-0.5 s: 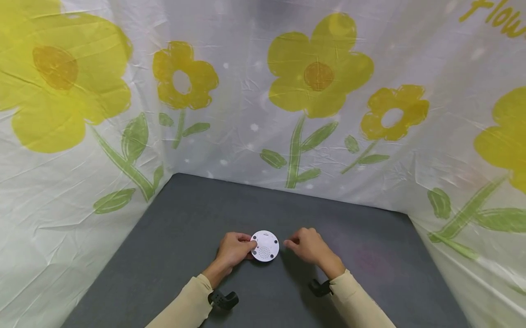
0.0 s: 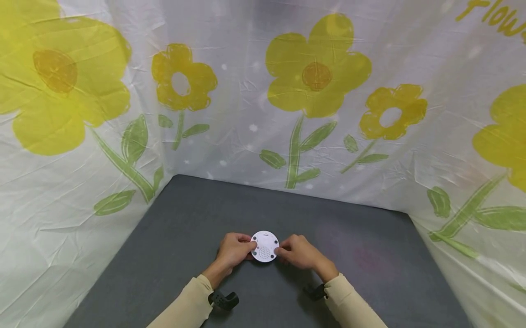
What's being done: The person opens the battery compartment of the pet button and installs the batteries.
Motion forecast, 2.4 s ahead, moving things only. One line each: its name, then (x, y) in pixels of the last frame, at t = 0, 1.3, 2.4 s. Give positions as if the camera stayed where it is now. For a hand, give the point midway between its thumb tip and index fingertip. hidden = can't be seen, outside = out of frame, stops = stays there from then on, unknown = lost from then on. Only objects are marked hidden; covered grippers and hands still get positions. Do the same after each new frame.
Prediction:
blue and white round pet button: (265, 246) (275, 228) (273, 243)
left hand: (251, 243) (261, 227) (264, 240)
right hand: (273, 253) (280, 230) (277, 242)

